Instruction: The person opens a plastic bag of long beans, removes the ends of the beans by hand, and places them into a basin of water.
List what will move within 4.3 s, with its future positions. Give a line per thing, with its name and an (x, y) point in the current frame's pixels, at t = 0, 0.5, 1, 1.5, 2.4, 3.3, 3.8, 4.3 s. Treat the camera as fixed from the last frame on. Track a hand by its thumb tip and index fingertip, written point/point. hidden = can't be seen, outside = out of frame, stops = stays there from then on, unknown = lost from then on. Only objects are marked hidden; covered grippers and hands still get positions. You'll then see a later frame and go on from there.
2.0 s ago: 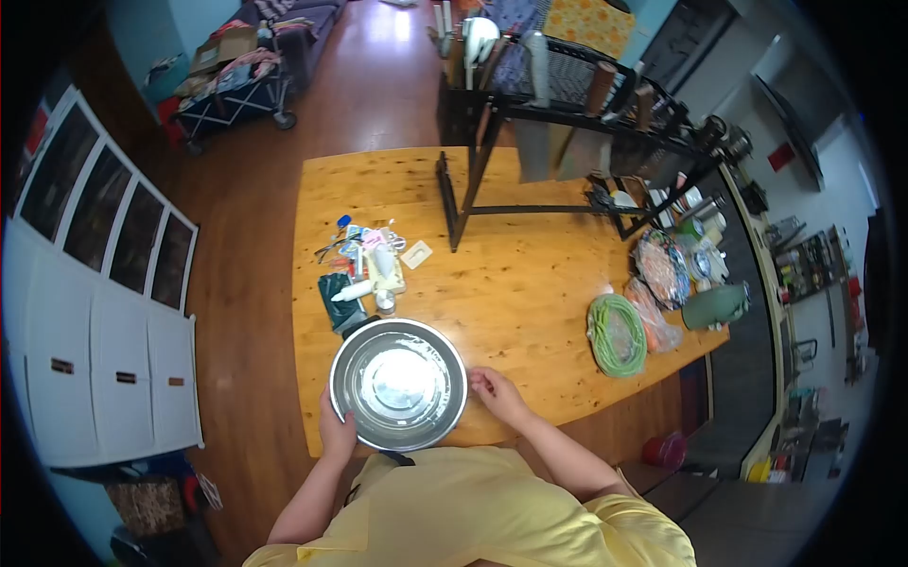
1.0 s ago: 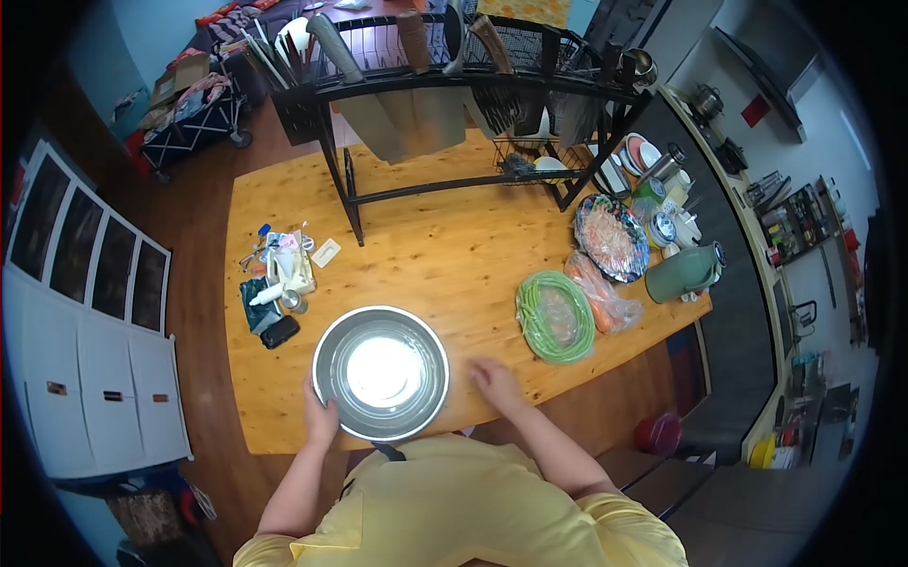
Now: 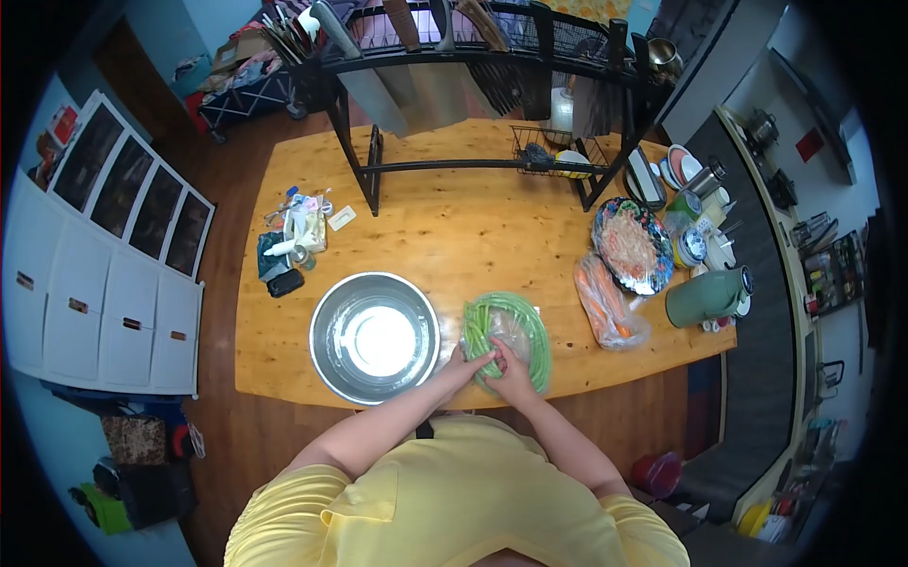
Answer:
plastic bag of long beans: (506, 342) (505, 350) (465, 385) (416, 390) (311, 380) (303, 376) (316, 355) (308, 333)
left hand: (489, 357)/(472, 348) (490, 387)/(478, 345) (470, 418)/(464, 369) (410, 428)/(398, 394) (291, 418)/(285, 392) (275, 396)/(263, 378) (253, 374)/(229, 347) (245, 362)/(216, 331)
right hand: (485, 379)/(494, 338) (534, 388)/(532, 380) (509, 404)/(506, 387) (436, 442)/(449, 426) (302, 451)/(301, 426) (292, 406)/(289, 389) (402, 339)/(405, 331) (346, 374)/(400, 289)

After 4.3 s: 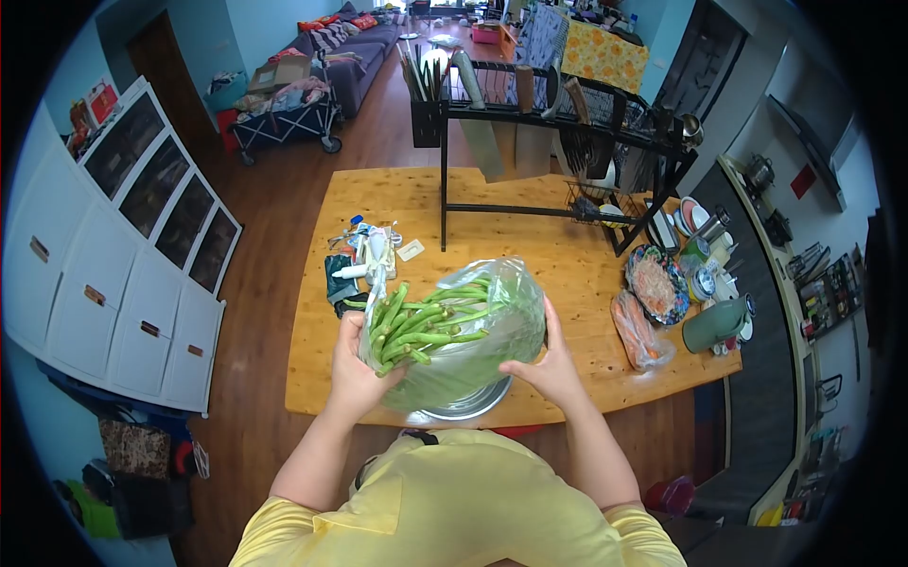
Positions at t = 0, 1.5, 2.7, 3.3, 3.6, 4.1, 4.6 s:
plastic bag of long beans: (454, 336) (536, 342) (555, 365) stops
single long green bean: hidden hidden (575, 355) (575, 367) (566, 364) (552, 358) (587, 324)
left hand: (413, 356)/(382, 325) (524, 368)/(507, 320) (559, 374)/(548, 336) (573, 370)/(572, 363) (565, 369)/(562, 367) (545, 364)/(550, 357) (554, 375)/(555, 343)
right hand: (500, 366)/(541, 299) (580, 361)/(616, 319) (584, 356)/(584, 352) (581, 371)/(586, 368) (570, 361)/(573, 364) (559, 356)/(551, 357) (593, 327)/(593, 318)

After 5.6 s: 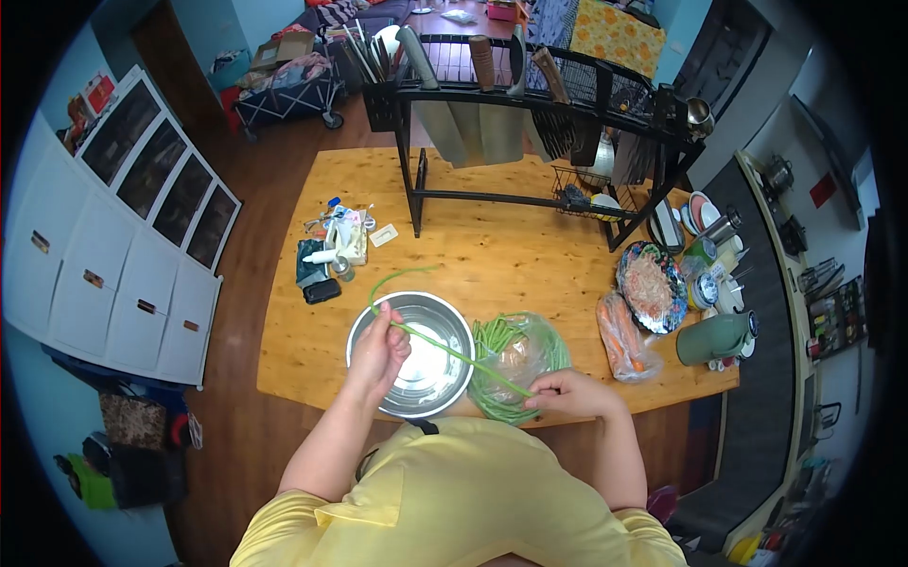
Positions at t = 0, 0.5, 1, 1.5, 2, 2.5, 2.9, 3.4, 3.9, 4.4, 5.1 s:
single long green bean: (430, 340) (432, 386) (419, 369) (409, 377) (408, 376) (403, 360) (366, 372) (372, 346) stops
single long green bean: hidden hidden hidden hidden hidden hidden hidden hidden (503, 361) (544, 364) (504, 359)
left hand: (379, 302)/(397, 319) (418, 371)/(415, 349) (394, 372)/(402, 371) (396, 386)/(397, 376) (387, 386)/(391, 376) (378, 360)/(382, 347) (431, 364)/(435, 344) (479, 403)/(489, 394) (491, 394)/(495, 381) (536, 369)/(546, 356) (491, 365)/(493, 352)
right hand: (527, 404)/(525, 405) (453, 399)/(465, 396) (442, 378)/(436, 378) (417, 390)/(420, 375) (404, 385)/(409, 380) (446, 340)/(455, 367) (534, 349)/(524, 346) (505, 356)/(512, 358) (505, 341)/(510, 342) (538, 370)/(545, 354) (520, 364)/(521, 364)

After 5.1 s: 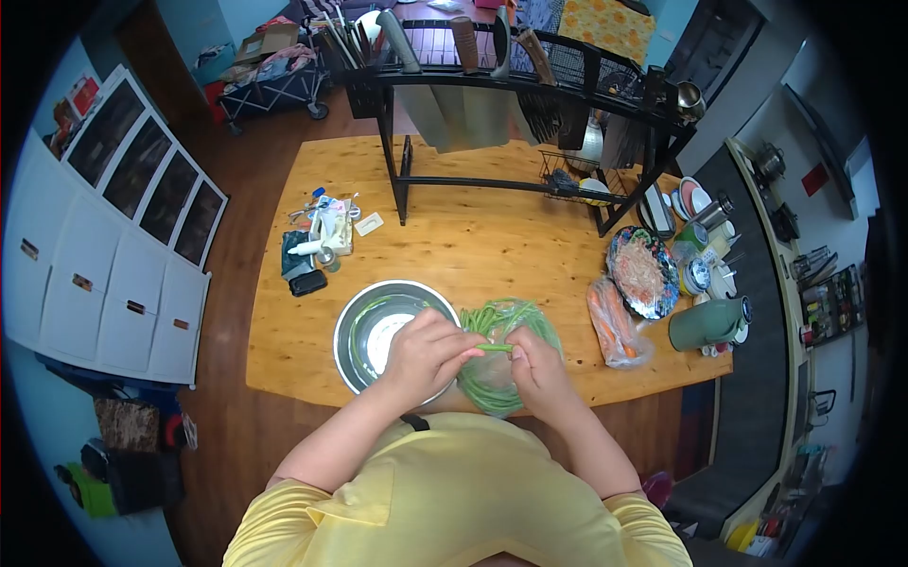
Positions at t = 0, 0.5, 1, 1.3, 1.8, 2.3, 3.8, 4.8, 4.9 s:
single long green bean: (491, 347) (411, 357) (373, 360) (404, 396) (426, 358) (432, 361) (411, 387) hidden hidden
left hand: (478, 353)/(480, 340) (391, 299)/(412, 293) (322, 283)/(325, 278) (398, 337)/(392, 325) (433, 320)/(442, 333) (422, 362)/(425, 361) (437, 359)/(436, 340) (515, 358)/(510, 339) (513, 361)/(505, 336)
right hand: (509, 352)/(509, 352) (487, 325)/(474, 333) (464, 379)/(460, 370) (450, 390)/(439, 381) (435, 395)/(422, 376) (446, 363)/(444, 360) (511, 313)/(516, 320) (520, 352)/(531, 343) (519, 353)/(526, 345)

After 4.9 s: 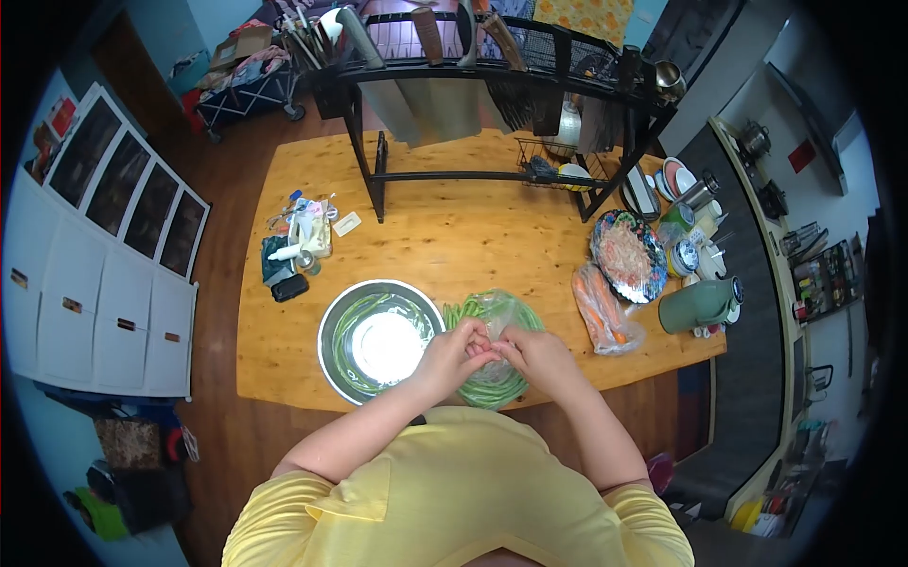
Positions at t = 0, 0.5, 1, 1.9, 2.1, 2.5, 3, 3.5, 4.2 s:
single long green bean: (491, 347) (481, 357) (481, 355) (387, 327) (367, 351) (418, 354) (415, 322) (419, 346) (360, 374)
left hand: (494, 358)/(483, 333) (477, 363)/(477, 357) (467, 342)/(469, 338) (298, 289)/(312, 284) (287, 288)/(277, 269) (428, 333)/(427, 318) (420, 324)/(425, 331) (415, 354)/(409, 349) (364, 336)/(337, 315)
right hand: (499, 350)/(506, 341) (486, 359)/(492, 355) (532, 326)/(531, 346) (427, 366)/(424, 363) (424, 371)/(432, 369) (412, 385)/(422, 381) (430, 376)/(436, 357) (454, 344)/(448, 337) (500, 303)/(485, 307)

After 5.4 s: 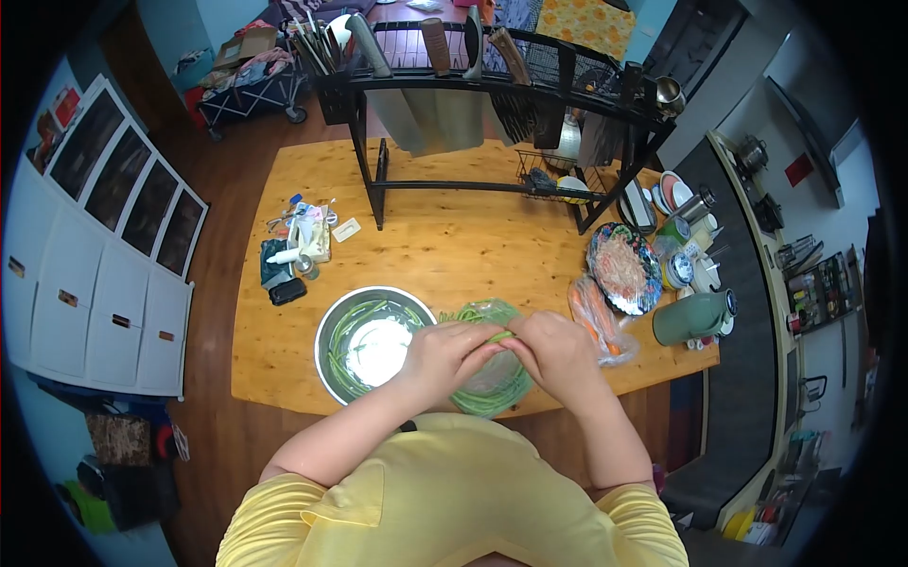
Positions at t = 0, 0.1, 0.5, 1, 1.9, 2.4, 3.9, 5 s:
single long green bean: (499, 337) (502, 345) (480, 364) (455, 373) (386, 364) (408, 364) (404, 376) (391, 377)
left hand: (497, 347)/(498, 329) (492, 354)/(496, 340) (469, 369)/(472, 361) (447, 372)/(450, 368) (307, 319)/(311, 307) (419, 379)/(409, 361) (411, 352)/(428, 355) (395, 355)/(394, 343)
right hand: (506, 342)/(511, 328) (508, 351)/(516, 342) (489, 370)/(496, 365) (469, 363)/(470, 381) (466, 356)/(463, 344) (424, 372)/(427, 361) (425, 373)/(406, 366) (438, 337)/(443, 350)

